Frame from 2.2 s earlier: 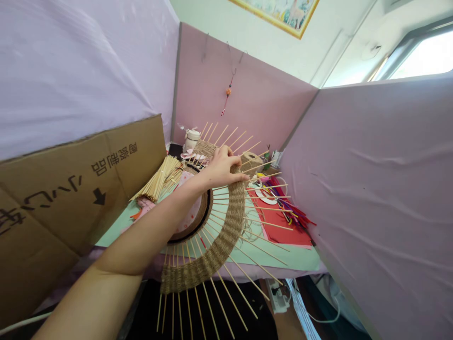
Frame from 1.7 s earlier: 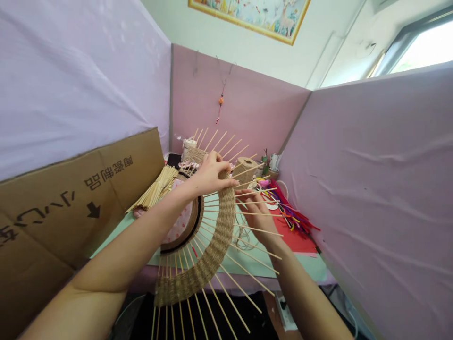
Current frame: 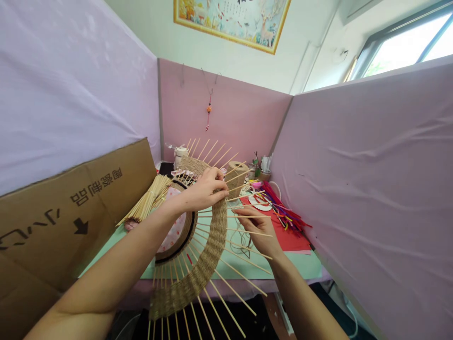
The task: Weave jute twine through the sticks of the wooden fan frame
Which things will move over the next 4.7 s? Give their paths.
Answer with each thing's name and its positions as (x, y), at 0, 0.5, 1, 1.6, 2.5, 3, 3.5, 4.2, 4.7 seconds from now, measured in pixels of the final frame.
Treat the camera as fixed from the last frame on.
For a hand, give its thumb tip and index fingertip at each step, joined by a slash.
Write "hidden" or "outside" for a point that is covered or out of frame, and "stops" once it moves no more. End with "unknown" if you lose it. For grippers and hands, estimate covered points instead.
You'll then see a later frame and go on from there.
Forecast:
jute twine strand: (242, 236) (243, 237) (246, 232) (252, 222) (239, 236) (243, 239) (241, 239) (255, 231) (256, 239)
left hand: (229, 192)/(226, 197) (229, 196)/(227, 198) (233, 202)/(225, 199) (234, 202)/(225, 199) (222, 199)/(234, 198) (222, 202)/(226, 209) (227, 206)/(227, 211) stops
right hand: (238, 215)/(233, 212) (238, 217)/(233, 214) (251, 215)/(248, 214) (273, 206)/(268, 207) (230, 240)/(221, 232) (241, 236)/(231, 227) (239, 237)/(229, 228) (269, 229)/(267, 232) (264, 243)/(261, 246)

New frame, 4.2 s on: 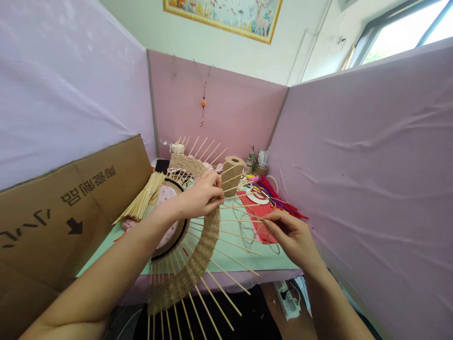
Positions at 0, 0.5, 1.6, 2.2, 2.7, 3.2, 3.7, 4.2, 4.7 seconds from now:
wooden stick fan frame with woven jute band: (193, 235) (193, 235) (213, 211) (224, 218) (222, 222) (221, 226) stops
jute twine strand: (251, 225) (252, 232) (241, 225) (241, 211) (235, 209) (235, 206) (236, 207) (238, 205) (246, 204)
left hand: (223, 199)/(222, 204) (223, 199)/(221, 204) (223, 161)/(222, 169) (211, 173)/(211, 179) (205, 185)/(213, 179) (210, 189)/(220, 188) (213, 189)/(221, 189) (218, 190)/(219, 190) (221, 189)/(220, 191)
right hand: (264, 222)/(263, 225) (259, 235)/(257, 239) (237, 211)/(234, 210) (236, 206)/(233, 199) (228, 209)/(223, 205) (235, 207)/(233, 206) (237, 206)/(234, 206) (239, 203)/(238, 203) (251, 198)/(255, 203)

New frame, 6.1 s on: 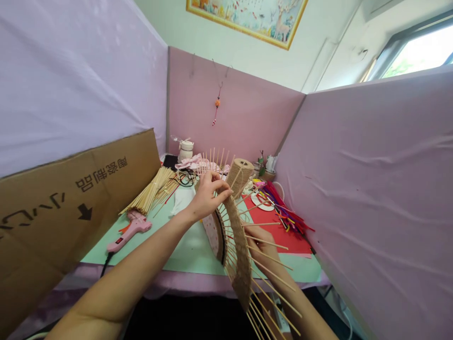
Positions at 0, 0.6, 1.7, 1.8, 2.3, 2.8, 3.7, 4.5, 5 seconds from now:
jute twine strand: (246, 227) (245, 224) (268, 227) (271, 227) (272, 224) (280, 240) (248, 226) (293, 266) (297, 266)
left hand: (230, 190)/(228, 190) (228, 200)/(236, 199) (236, 203)/(234, 203) (236, 202)/(234, 203) (238, 202)/(235, 202) (237, 202)/(235, 202) (238, 225)/(243, 220) (242, 223)/(242, 223) (241, 222)/(242, 223)
right hand: (244, 231)/(234, 227) (236, 236)/(230, 226) (276, 213)/(274, 218) (276, 214)/(274, 220) (284, 224)/(275, 224) (282, 235)/(277, 229) (244, 243)/(235, 234) (303, 264)/(302, 269) (307, 274)/(305, 285)

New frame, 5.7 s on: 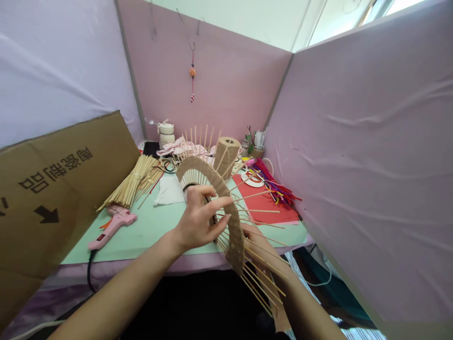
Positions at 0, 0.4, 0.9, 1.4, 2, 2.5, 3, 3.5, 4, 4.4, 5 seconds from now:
wooden stick fan frame with woven jute band: (219, 202) (217, 206) (197, 208) (194, 201) (191, 183) (193, 181) (195, 180) (195, 178) (195, 178) (193, 178) (190, 178)
jute twine strand: (248, 225) (245, 215) (245, 215) (227, 213) (228, 205) (234, 214) (240, 216) (241, 218) (233, 218) (230, 218) (260, 200)
left hand: (226, 214)/(233, 200) (233, 223)/(233, 201) (207, 228)/(196, 195) (207, 220)/(211, 196) (210, 199)/(201, 184) (210, 189)/(201, 176) (210, 183)/(202, 171) (212, 182)/(204, 170) (213, 183)/(205, 171) (211, 181)/(204, 171) (204, 176)/(194, 166)
right hand: (231, 235)/(226, 239) (223, 234)/(215, 227) (207, 237)/(195, 233) (215, 221)/(212, 225) (220, 206)/(221, 213) (236, 205)/(235, 207) (244, 209)/(242, 211) (252, 211)/(252, 218) (230, 216)/(234, 221) (224, 214)/(225, 220) (287, 197)/(286, 198)

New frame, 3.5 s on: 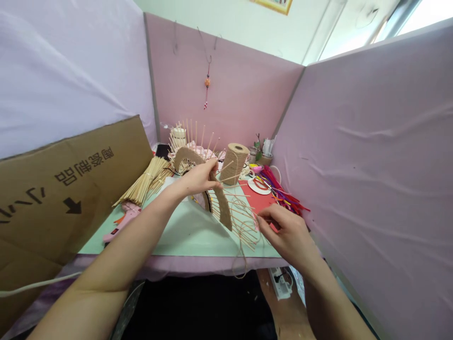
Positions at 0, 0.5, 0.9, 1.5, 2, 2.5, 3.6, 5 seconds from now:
jute twine strand: (249, 223) (240, 223) (237, 222) (267, 207) (275, 241) (279, 235) (278, 234) (269, 222)
left hand: (222, 186)/(214, 174) (222, 187)/(215, 175) (221, 185)/(214, 175) (214, 180)/(206, 170) (216, 182)/(208, 172) (217, 184)/(211, 174) (222, 205)/(223, 191) (223, 193)/(221, 187)
right hand: (260, 217)/(260, 224) (237, 221)/(240, 226) (230, 219)/(231, 225) (295, 206)/(294, 208) (253, 212)/(248, 202) (226, 208)/(225, 206) (223, 208)/(218, 201) (254, 232)/(256, 239)

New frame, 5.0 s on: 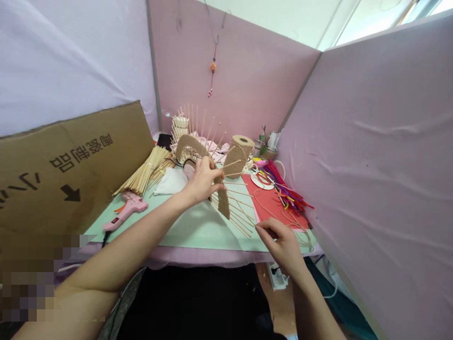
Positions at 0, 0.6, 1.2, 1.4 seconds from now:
wooden stick fan frame with woven jute band: (205, 173) (206, 170) (212, 146) (216, 140)
jute twine strand: (273, 217) (280, 230) (289, 233) (288, 233)
left hand: (226, 186)/(223, 180) (228, 172)/(224, 171) (230, 134)/(225, 137) (233, 123)/(227, 129)
right hand: (257, 227)/(257, 234) (230, 206)/(237, 213) (249, 193)/(249, 185) (251, 180)/(248, 184)

